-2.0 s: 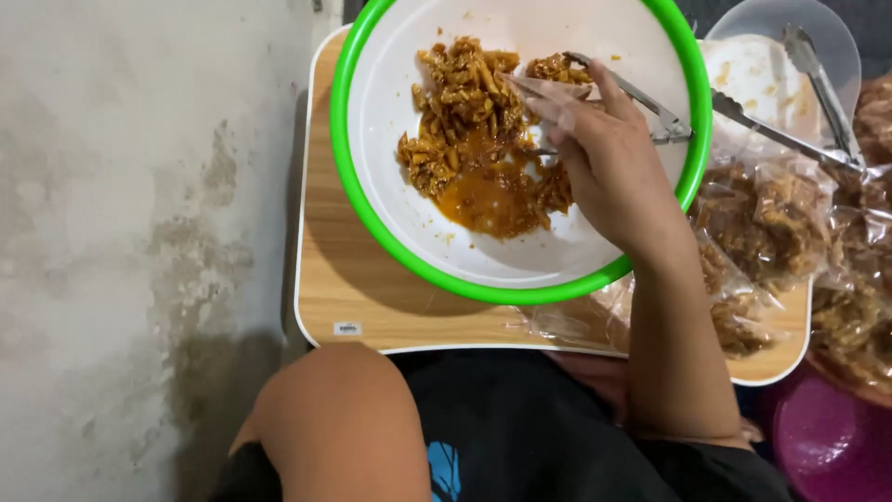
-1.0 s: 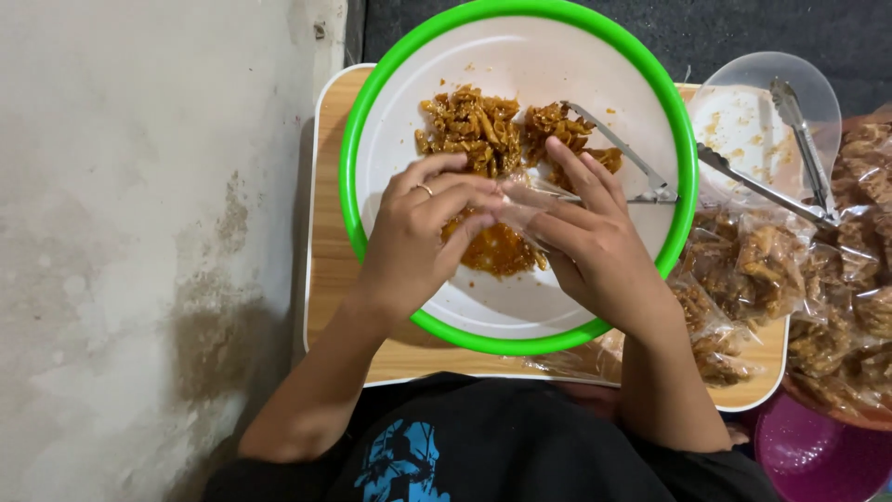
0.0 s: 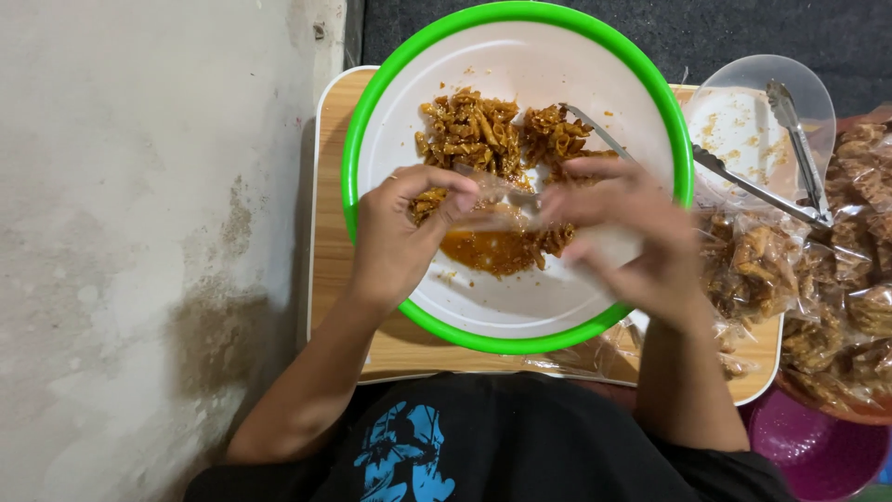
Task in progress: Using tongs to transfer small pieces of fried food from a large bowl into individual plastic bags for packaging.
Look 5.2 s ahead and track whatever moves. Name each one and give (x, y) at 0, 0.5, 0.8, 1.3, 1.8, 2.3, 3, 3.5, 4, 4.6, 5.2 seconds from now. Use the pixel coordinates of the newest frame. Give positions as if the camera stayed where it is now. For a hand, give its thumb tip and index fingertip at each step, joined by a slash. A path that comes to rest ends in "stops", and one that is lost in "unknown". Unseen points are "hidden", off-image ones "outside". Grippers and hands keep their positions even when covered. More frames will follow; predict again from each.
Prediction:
clear plastic bag: (495, 202) (491, 188) (488, 180) (473, 171) (476, 170) (469, 164) (471, 166) (472, 160) (480, 174) (493, 194) (503, 205)
metal tongs with black grips: (602, 145) (585, 164) (588, 162) (576, 172) (549, 165) (557, 177) (506, 201) (505, 193) (583, 187) (661, 199) (584, 213)
small fried food strip: hidden hidden hidden hidden hidden hidden hidden hidden hidden (557, 184) (481, 215)
left hand: (475, 196)/(472, 193) (456, 186)/(455, 183) (448, 183)/(449, 177) (438, 179)/(442, 175) (445, 181)/(449, 173) (438, 176)/(440, 167) (438, 175)/(442, 167) (437, 171)/(443, 166) (455, 187)/(455, 169) (476, 203)/(471, 186) (491, 214)/(490, 198)
right hand: (558, 233)/(554, 209) (566, 213)/(575, 121) (572, 204)/(596, 113) (586, 189)/(582, 154) (580, 175)/(572, 173) (560, 201)/(560, 178) (504, 214)/(507, 179) (511, 204)/(512, 179) (577, 200)/(569, 176) (680, 229)/(675, 174) (593, 243)/(582, 191)

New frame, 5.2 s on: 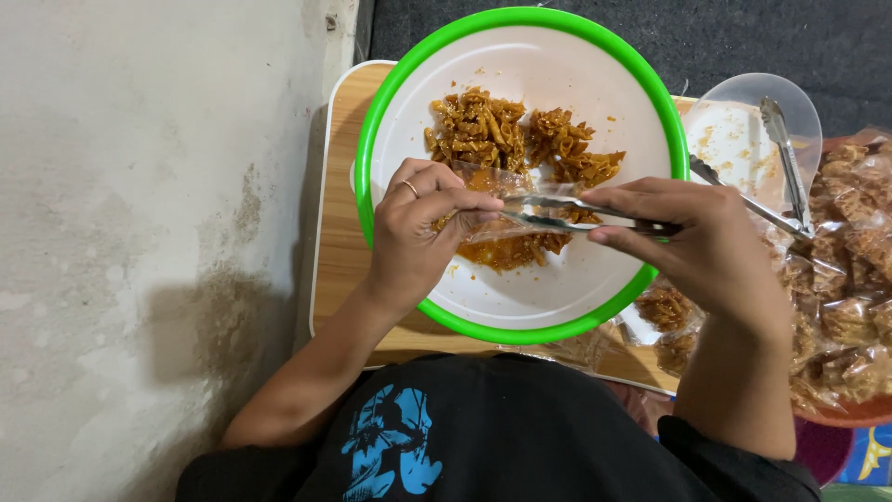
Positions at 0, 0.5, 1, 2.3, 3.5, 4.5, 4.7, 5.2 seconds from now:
clear plastic bag: (510, 204) (523, 207) (520, 198) (469, 154) (457, 142) stops
metal tongs with black grips: (585, 215) (583, 214) (570, 222) (495, 193) (565, 142) (638, 134) (619, 143) (548, 109)
left hand: (497, 211)/(498, 197) (495, 209)/(503, 187) (504, 225)/(514, 180) (445, 170)/(423, 133) (420, 169)/(404, 125) stops
right hand: (592, 244)/(585, 194) (580, 244)/(577, 197) (575, 243)/(570, 207) (493, 203)/(507, 181) (576, 152)/(584, 143) (628, 144)/(649, 117) (607, 149)/(619, 124) (547, 120)/(551, 92)

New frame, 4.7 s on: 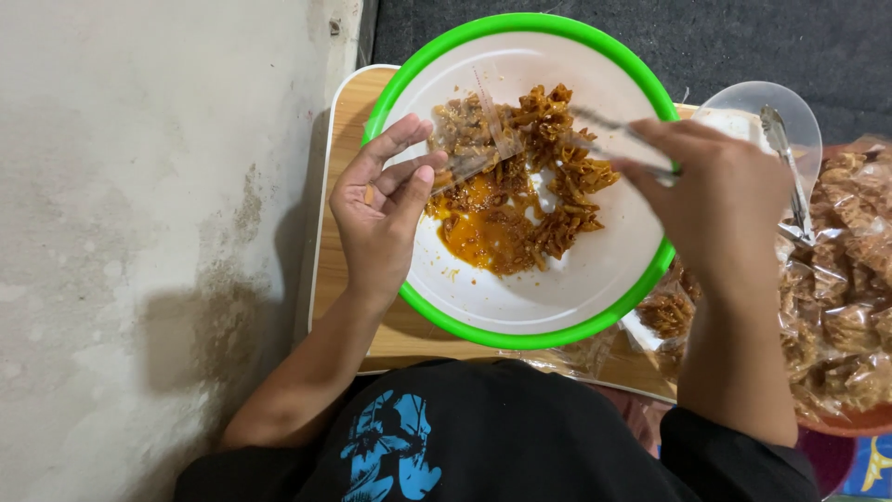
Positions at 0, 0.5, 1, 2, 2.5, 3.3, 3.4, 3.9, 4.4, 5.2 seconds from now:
clear plastic bag: (468, 141) (467, 138) (463, 133) (460, 130) (458, 125) (460, 131) (459, 130) (458, 132) (475, 136) (479, 143)
metal tongs with black grips: (624, 145) (553, 111) (543, 110) (574, 154) (572, 169) (580, 167) (580, 170) (569, 187) (677, 147) (618, 154)
small fried food strip: hidden hidden hidden hidden hidden hidden hidden hidden (585, 125) (525, 139)
left hand: (431, 166)/(416, 124) (430, 167)/(413, 122) (425, 165)/(411, 122) (425, 165)/(409, 120) (428, 167)/(412, 121) (429, 169)/(415, 120) (428, 169)/(414, 121) (428, 169)/(415, 123) (442, 177)/(441, 125) (447, 181)/(452, 131)
right hand: (613, 151)/(625, 126) (553, 122)/(556, 94) (545, 118)/(550, 92) (573, 169)/(577, 145) (563, 181)/(579, 158) (586, 174)/(588, 161) (588, 181)/(589, 166) (581, 209)/(613, 211) (670, 172)/(684, 128) (607, 166)/(627, 145)

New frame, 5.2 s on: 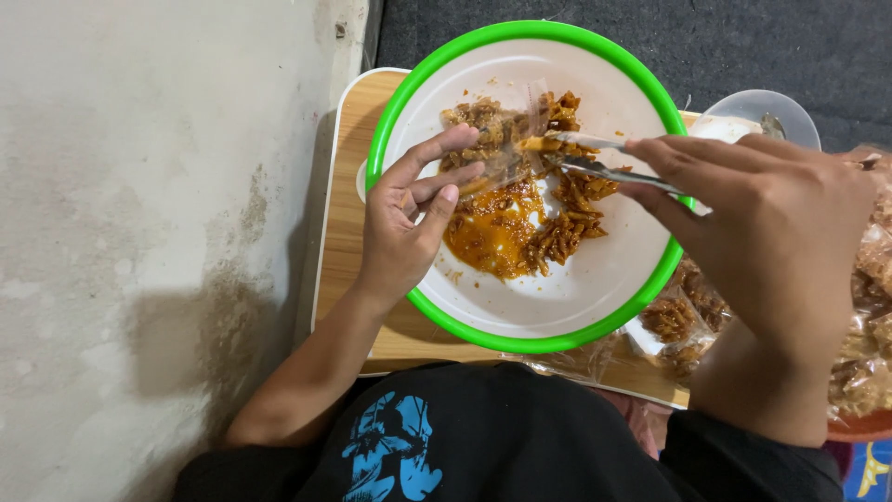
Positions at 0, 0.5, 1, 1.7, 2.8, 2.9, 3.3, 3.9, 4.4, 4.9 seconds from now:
clear plastic bag: (491, 148) (491, 156) (500, 169) (477, 162) (460, 151) (460, 150) (462, 151) (464, 143) (464, 142) (474, 147)
metal tongs with black grips: (627, 160) (576, 168) (544, 190) (612, 179) (463, 206) (463, 207) (465, 201) (575, 137) (663, 115) (577, 157)
small fried food strip: (535, 144) (494, 162) hidden hidden hidden hidden hidden hidden hidden hidden
small fried food strip: hidden hidden hidden hidden hidden hidden hidden hidden (562, 96) (481, 145)
left hand: (458, 184)/(464, 135) (464, 188)/(470, 136) (475, 188)/(478, 149) (463, 182)/(456, 140) (420, 169)/(421, 130) (420, 170)/(422, 130) (423, 169)/(426, 131) (418, 166)/(417, 126) (423, 164)/(426, 126) (441, 173)/(449, 134)
right hand: (616, 172)/(637, 152) (584, 182)/(588, 168) (558, 204)/(559, 195) (620, 202)/(628, 171) (484, 195)/(503, 213) (481, 199)/(504, 214) (479, 200)/(499, 197) (572, 151)/(575, 121) (657, 144)/(672, 95) (577, 173)/(586, 151)

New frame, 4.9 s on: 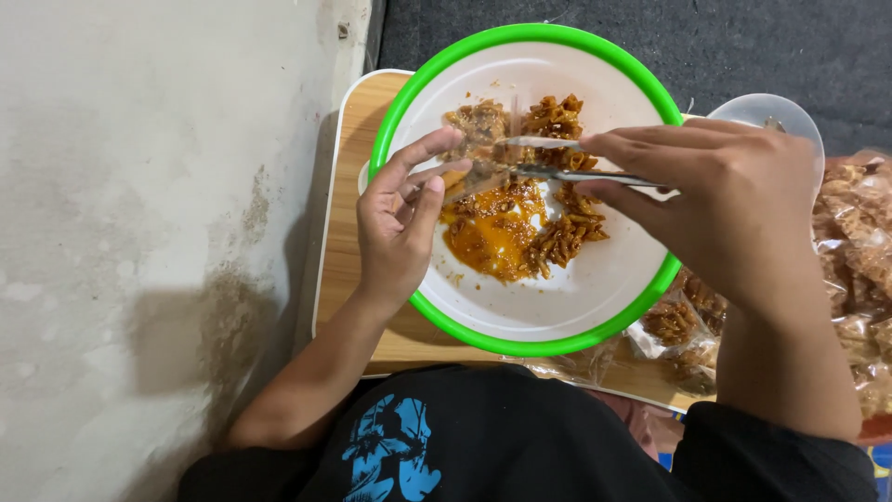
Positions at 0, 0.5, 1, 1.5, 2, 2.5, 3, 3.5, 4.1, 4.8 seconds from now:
clear plastic bag: (475, 151) (494, 170) (499, 176) (475, 172) (465, 170) (467, 166) (466, 161) (469, 153) (475, 156) (490, 172)
metal tongs with black grips: (578, 160) (544, 176) (549, 177) (636, 168) (495, 186) (483, 190) (505, 192) (652, 151) (570, 171) (552, 186)
small fried food strip: hidden hidden hidden hidden hidden hidden hidden (546, 123) (474, 142) (449, 175)
left hand: (442, 176)/(450, 137) (465, 180)/(472, 153) (466, 180)/(470, 159) (450, 173)/(447, 146) (427, 166)/(430, 148) (430, 168)/(432, 148) (428, 167)/(430, 146) (429, 168)/(441, 138) (442, 174)/(450, 138) (462, 180)/(433, 115)
right hand: (578, 176)/(587, 155) (550, 194)/(554, 167) (564, 196)/(571, 167) (632, 198)/(634, 151) (485, 206)/(515, 193) (475, 206)/(482, 186) (512, 206)/(522, 191) (650, 175)/(663, 133) (578, 194)/(575, 159) (556, 206)/(551, 170)

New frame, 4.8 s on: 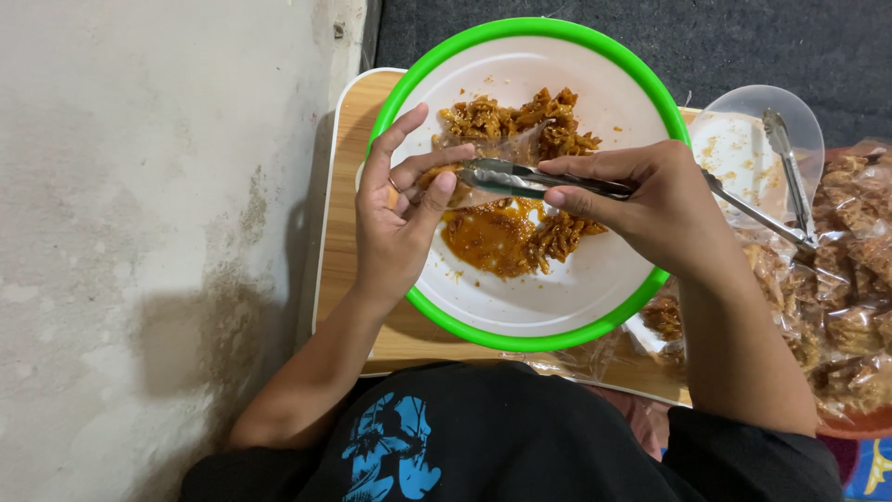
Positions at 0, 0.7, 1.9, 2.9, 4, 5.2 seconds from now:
clear plastic bag: (481, 167) (461, 159) (453, 160) (457, 154) (466, 162) (476, 182)
metal tongs with black grips: (544, 181) (505, 195) (490, 210) (550, 190) (620, 176) (569, 175)
small fried food strip: hidden hidden hidden hidden (526, 152) (457, 168)
left hand: (452, 176)/(423, 111) (418, 164)/(384, 118) (410, 165)/(371, 118) (408, 164)/(371, 118) (399, 159)/(417, 153) (432, 168)/(447, 142)
right hand: (548, 201)/(544, 164) (499, 209)/(496, 173) (494, 220)/(494, 199) (549, 198)/(541, 180) (627, 196)/(626, 158) (579, 192)/(566, 158)

